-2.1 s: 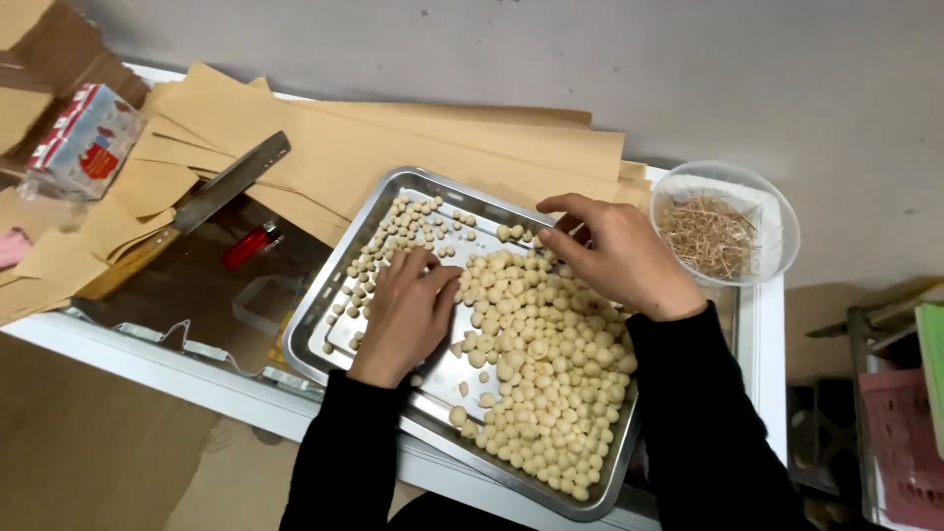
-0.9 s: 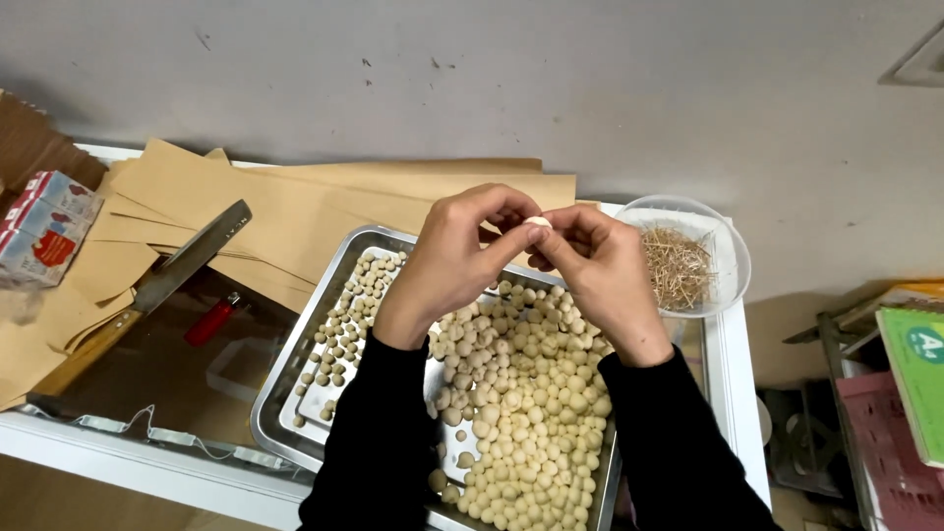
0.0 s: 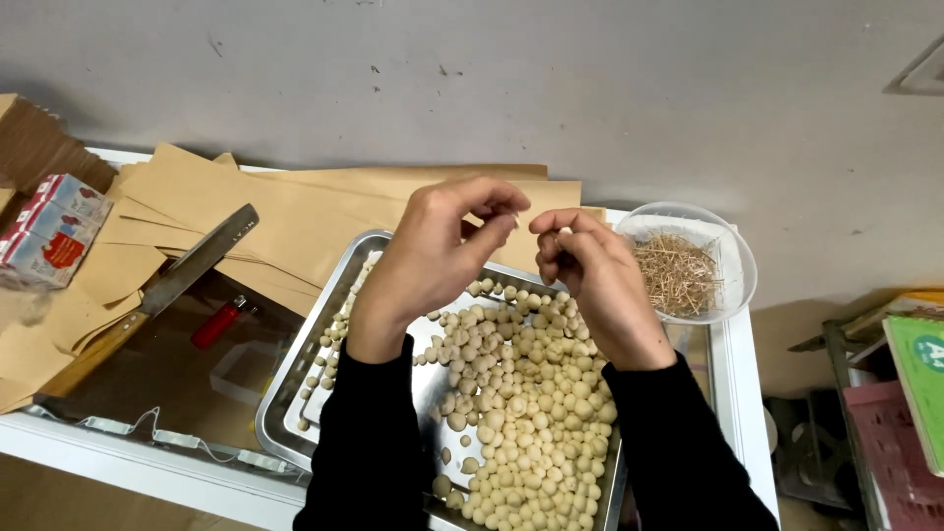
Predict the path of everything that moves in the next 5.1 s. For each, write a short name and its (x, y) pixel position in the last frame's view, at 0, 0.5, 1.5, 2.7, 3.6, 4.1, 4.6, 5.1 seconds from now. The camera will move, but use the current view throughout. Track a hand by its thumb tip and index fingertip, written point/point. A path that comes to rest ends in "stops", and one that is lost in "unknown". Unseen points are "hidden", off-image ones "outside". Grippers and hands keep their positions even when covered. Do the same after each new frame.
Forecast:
small pale dough ball: (515, 218) (532, 238) (544, 218) (548, 222) (549, 228) (553, 217) stops
left hand: (510, 219)/(526, 203) (525, 229)/(546, 227) (537, 214)/(546, 205) (541, 216)/(548, 216) (541, 228)/(546, 226) (548, 215)/(552, 219) (549, 216)/(542, 225) (548, 215)/(542, 222)
right hand: (561, 238)/(538, 227) (536, 239)/(532, 229) (550, 224)/(542, 217) (560, 217)/(547, 212) (556, 221)/(551, 208) stops

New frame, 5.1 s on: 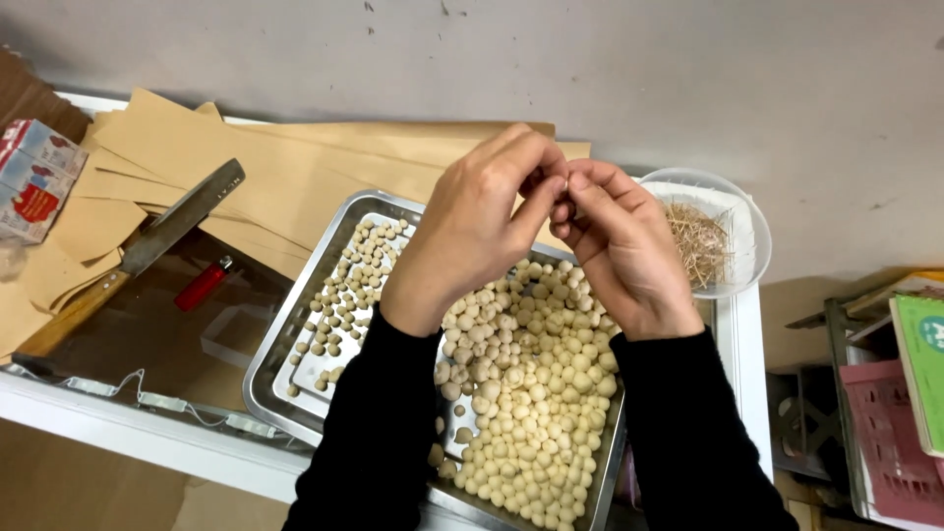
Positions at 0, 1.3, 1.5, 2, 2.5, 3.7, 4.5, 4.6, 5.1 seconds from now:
left hand: (559, 179)/(551, 187) (562, 175)/(556, 184) (557, 181)/(564, 186) (563, 176)/(568, 177) (564, 181)/(560, 187) (565, 181)/(561, 186) (573, 191)/(587, 177) (556, 184)/(565, 181) (265, 331)/(263, 386)
right hand: (573, 184)/(568, 174) (579, 181)/(570, 178) (573, 186)/(568, 180) (573, 187)/(571, 178) (569, 189)/(565, 177) (569, 189)/(567, 173) (572, 188)/(565, 173) (565, 191)/(552, 178) (620, 170)/(604, 162)

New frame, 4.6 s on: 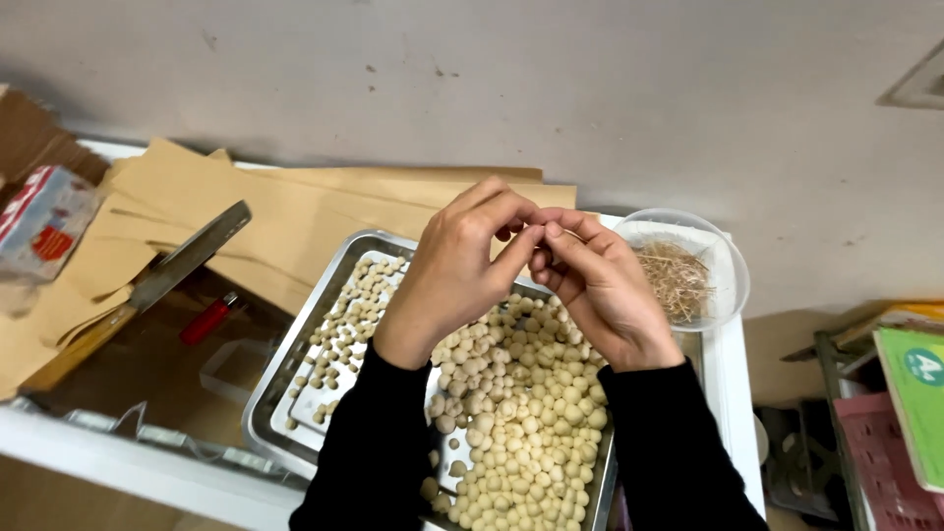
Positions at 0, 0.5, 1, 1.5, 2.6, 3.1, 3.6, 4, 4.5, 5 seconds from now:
small pale dough ball: hidden hidden (519, 247) (514, 266) (552, 222) (552, 225) (554, 226) (551, 220) (561, 221) (566, 218)
left hand: (538, 226)/(546, 224) (267, 365)/(263, 419) (282, 372)/(293, 361) (517, 277)/(523, 263) (540, 231)/(549, 223) (549, 228)/(559, 224) (548, 227)/(563, 225) (547, 216)/(563, 210) (554, 218)/(567, 215) (554, 222)/(565, 220)
right hand: (548, 231)/(537, 220) (599, 212)/(585, 205) (524, 257)/(498, 239) (526, 263)/(510, 207) (572, 221)/(555, 215) (557, 231)/(554, 228) (554, 233)/(555, 222) (577, 222)/(557, 215) (571, 226)/(560, 214) (579, 220)/(569, 213)

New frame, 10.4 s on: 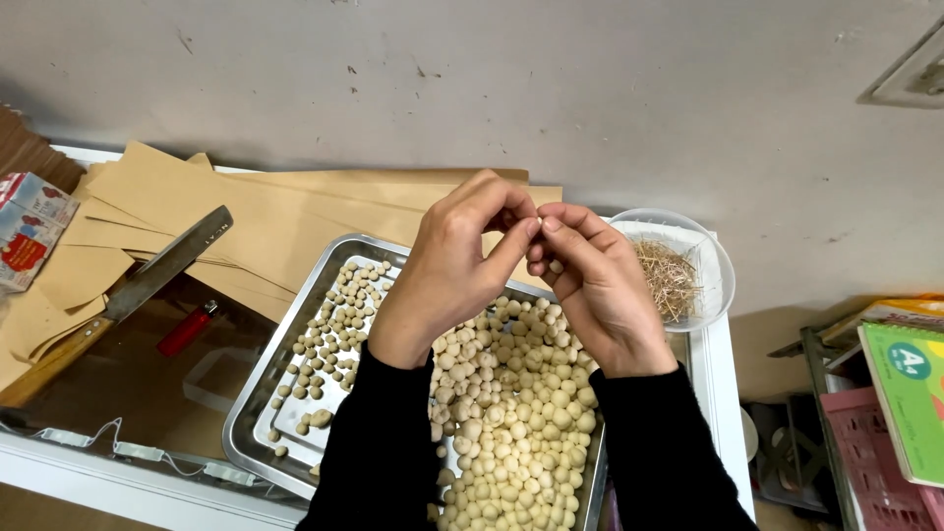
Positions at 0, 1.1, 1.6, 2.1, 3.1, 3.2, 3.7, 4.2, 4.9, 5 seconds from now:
small pale dough piece: (556, 265) (554, 266) (556, 266) (556, 270) (515, 293) (489, 307) (492, 315) (495, 323) (491, 330) (491, 333)
left hand: (532, 219)/(535, 218) (525, 219)/(536, 213) (526, 219)/(540, 214) (529, 224)/(541, 213) (348, 368)/(349, 350) (377, 365)/(379, 349) (438, 357)/(438, 348) (483, 329)/(493, 319) (484, 337)/(493, 322) (483, 338)/(491, 326)
right hand: (549, 222)/(540, 209) (549, 221)/(540, 209) (555, 217)/(542, 209) (555, 220)/(541, 208) (526, 227)/(493, 234) (504, 235)/(462, 252) (489, 281)/(423, 284) (510, 328)/(505, 307) (501, 328)/(503, 311) (498, 332)/(495, 320)

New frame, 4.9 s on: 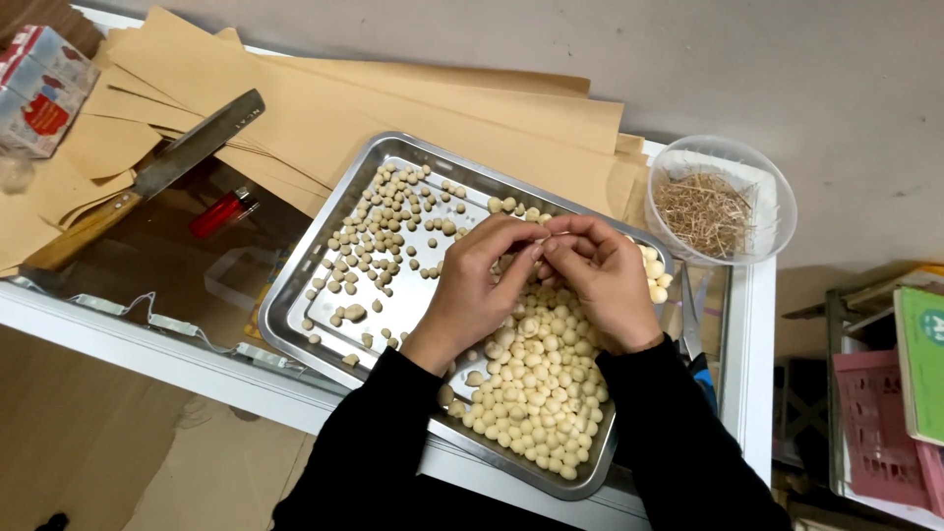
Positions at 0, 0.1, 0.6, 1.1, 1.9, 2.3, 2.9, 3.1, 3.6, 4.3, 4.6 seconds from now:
left hand: (537, 244)/(549, 229) (535, 245)/(546, 234) (533, 246)/(544, 238) (532, 246)/(542, 238) (537, 253)/(547, 245) stops

